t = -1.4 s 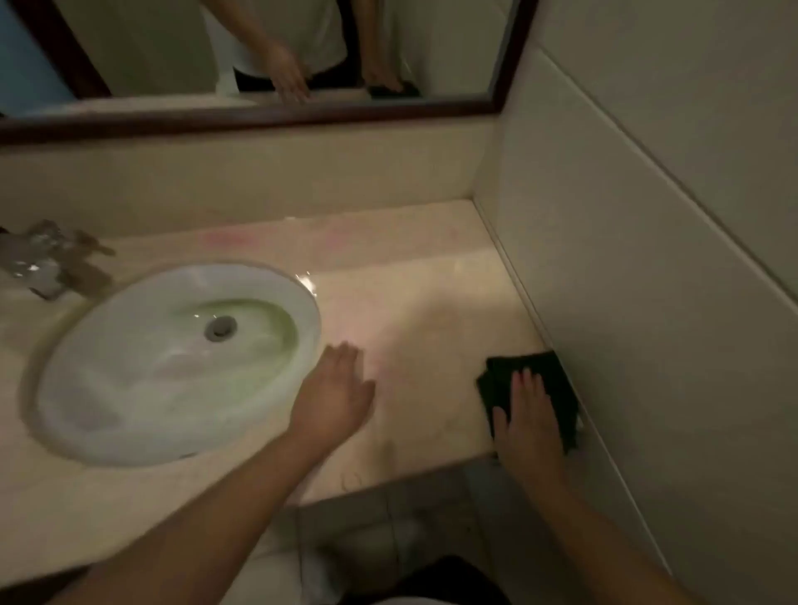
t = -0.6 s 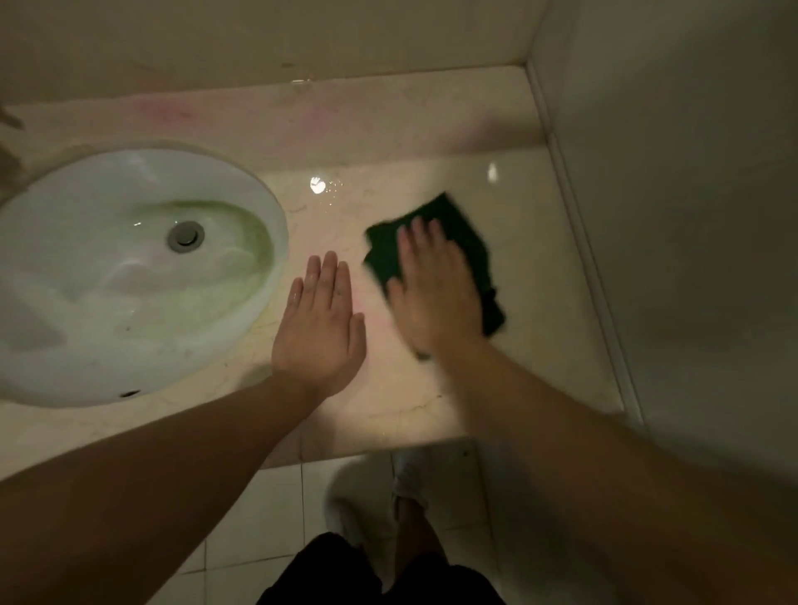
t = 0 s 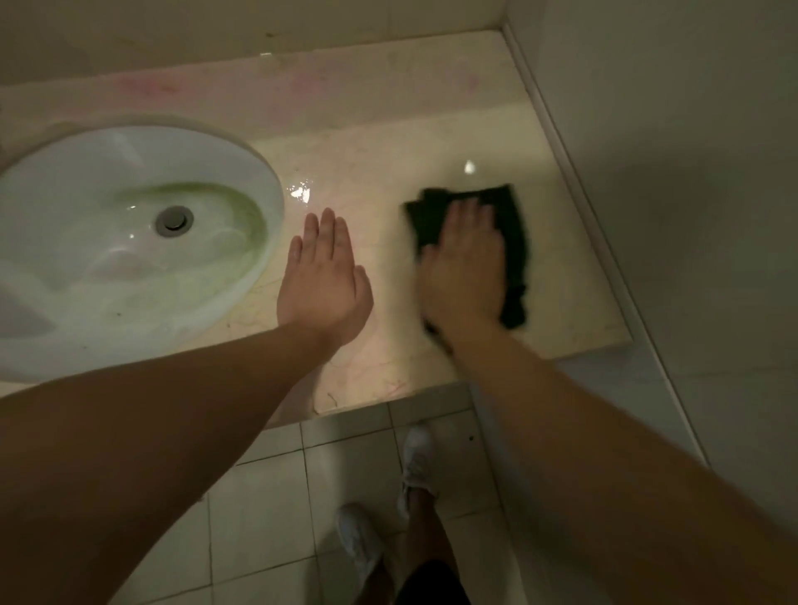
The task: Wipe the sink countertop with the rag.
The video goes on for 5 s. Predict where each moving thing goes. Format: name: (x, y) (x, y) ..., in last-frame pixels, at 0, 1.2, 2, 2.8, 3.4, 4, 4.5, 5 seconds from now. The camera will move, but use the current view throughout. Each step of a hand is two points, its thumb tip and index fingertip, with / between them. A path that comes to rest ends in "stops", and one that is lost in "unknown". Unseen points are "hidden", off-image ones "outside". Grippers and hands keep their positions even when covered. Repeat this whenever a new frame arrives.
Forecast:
dark green rag: (469, 256) (538, 212) (388, 89) (422, 95) (451, 247) (317, 88) (312, 92) (78, 114)
left hand: (355, 265)/(336, 218) (362, 234)/(330, 193) (330, 137)/(294, 108) (327, 141)/(294, 109) (328, 144)/(294, 111) (321, 137)/(284, 103) (344, 78)/(290, 49) (105, 95)/(28, 96)
right hand: (436, 246)/(473, 207) (505, 195)/(537, 159) (357, 90)/(359, 59) (394, 100)/(395, 68) (419, 265)/(415, 219) (291, 94)/(273, 64) (361, 69)/(373, 61) (276, 99)/(310, 72)

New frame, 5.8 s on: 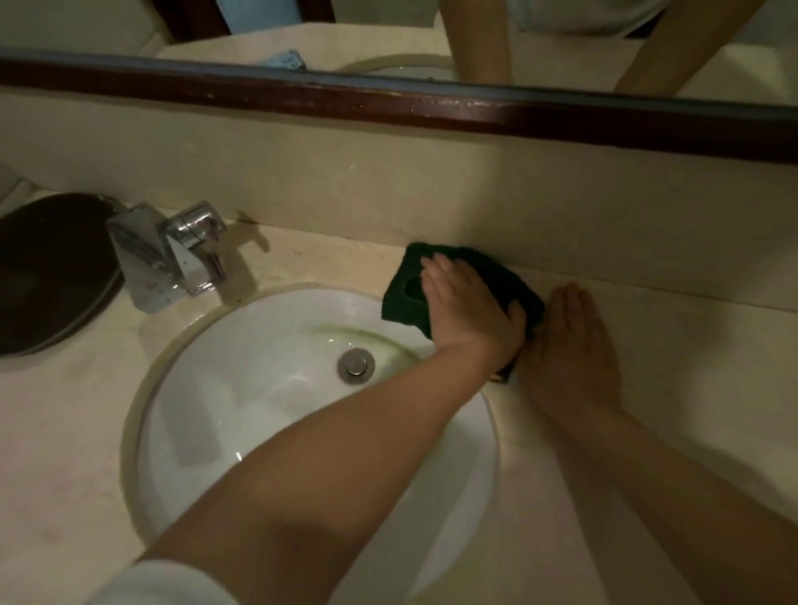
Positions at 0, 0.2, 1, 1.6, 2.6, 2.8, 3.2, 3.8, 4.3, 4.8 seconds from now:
dark green rag: (461, 303) (362, 285) (489, 326) (458, 305) (543, 484) (628, 477) (529, 550) outside outside outside
left hand: (510, 300)/(449, 260) (393, 285)/(339, 253) (519, 356)/(503, 288) (514, 317)/(464, 262) (583, 508)/(526, 420) (698, 524)/(631, 429) (579, 588)/(531, 487) outside/(607, 589) outside outside
right hand: (538, 331)/(563, 297) (569, 344)/(589, 301) (574, 351)/(586, 306) (662, 347)/(657, 306) (739, 491)/(766, 435) (746, 544)/(764, 481) (744, 594)/(763, 521) outside outside outside

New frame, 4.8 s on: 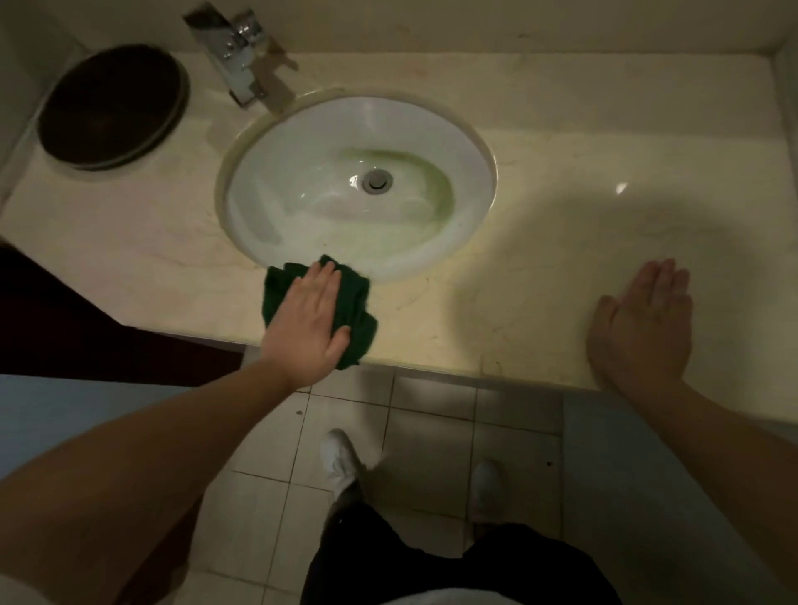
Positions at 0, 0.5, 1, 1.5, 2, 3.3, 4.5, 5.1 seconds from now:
dark green rag: (319, 312) (223, 300) (100, 276) (37, 233) (56, 216) (105, 220) (177, 219) (234, 274)
left hand: (345, 322)/(334, 274) (248, 317)/(231, 268) (126, 273)/(87, 243) (61, 224)/(17, 203) (89, 209)/(61, 176) (53, 193)/(33, 189) (71, 195)/(35, 189) (83, 205)/(47, 191)
right hand: (613, 301)/(661, 269) (343, 301)/(377, 268) (186, 273)/(216, 235) (141, 279)/(145, 236) (139, 281)/(147, 237) (78, 232)/(77, 193) (156, 222)/(181, 184) (219, 268)/(255, 236)

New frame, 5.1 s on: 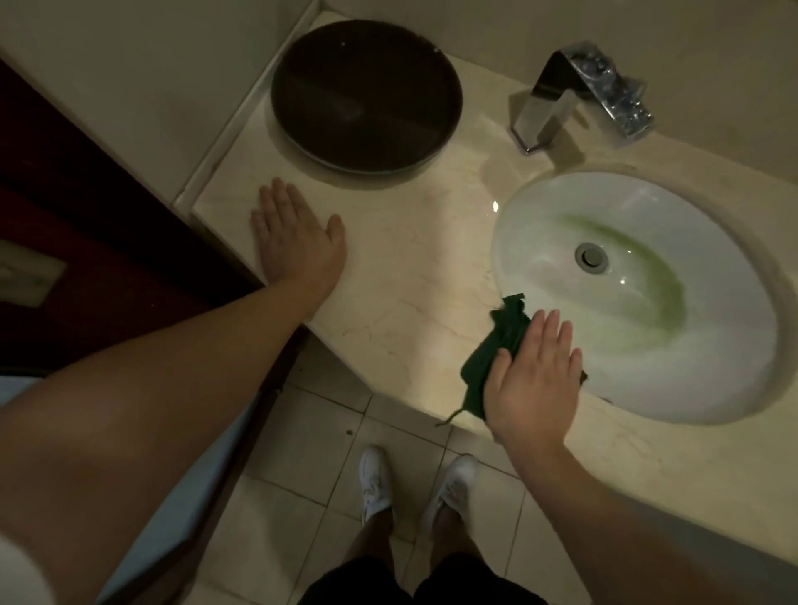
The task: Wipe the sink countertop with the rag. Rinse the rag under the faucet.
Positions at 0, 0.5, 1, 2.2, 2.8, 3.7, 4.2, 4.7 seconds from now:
dark green rag: (515, 362) (384, 276) (467, 209) (351, 287) (515, 357) (784, 255) outside (646, 188)
left hand: (331, 218)/(283, 184) (324, 220)/(284, 182) (328, 220)/(284, 182) (313, 205)/(283, 185) (436, 292)/(432, 233) (775, 268)/(772, 204) (751, 212)/(745, 203) (648, 140)/(666, 141)
right hand: (507, 354)/(545, 322) (362, 284)/(369, 237) (452, 211)/(487, 183) (314, 314)/(312, 264) (525, 335)/(524, 330) outside outside (664, 164)/(627, 191)

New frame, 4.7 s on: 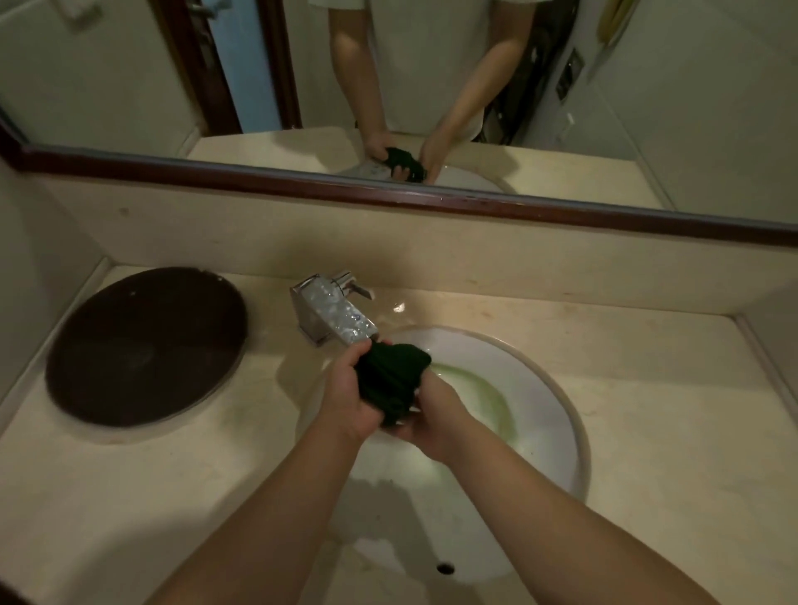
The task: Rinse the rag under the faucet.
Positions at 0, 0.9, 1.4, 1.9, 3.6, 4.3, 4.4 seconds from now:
dark green rag: (391, 377) (369, 365) (383, 370) (380, 376) (395, 355) (378, 373) (376, 372)
left hand: (377, 342)/(390, 339) (365, 317)/(380, 338) (358, 325)/(379, 329) (371, 344)/(375, 342) (342, 313)/(368, 317) (369, 330)/(378, 330) (353, 332)/(371, 329)
right hand: (390, 361)/(390, 372) (353, 290)/(352, 288) (384, 288)/(372, 315) (384, 345)/(364, 368) (418, 336)/(407, 347) (388, 334)/(365, 349) (377, 345)/(362, 356)

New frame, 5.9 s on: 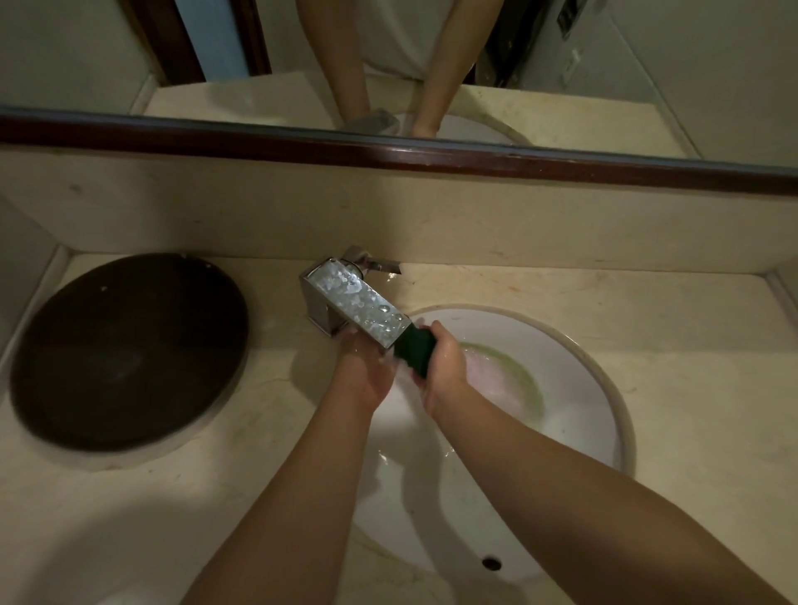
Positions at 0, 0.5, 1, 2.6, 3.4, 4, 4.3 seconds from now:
dark green rag: (414, 348) (403, 356) (404, 351) (398, 353) (395, 358) (414, 364) (413, 352)
left hand: (366, 320)/(377, 314) (379, 319)/(401, 311) (375, 325)/(386, 322) (366, 315)/(383, 311) (377, 321)/(377, 311) (388, 321)/(393, 328) (364, 314)/(384, 311)
right hand: (419, 325)/(411, 336) (403, 317)/(395, 331) (428, 331)/(413, 338) (408, 336)/(400, 339) (398, 329)/(390, 334) (421, 338)/(413, 341) (428, 338)/(417, 340)

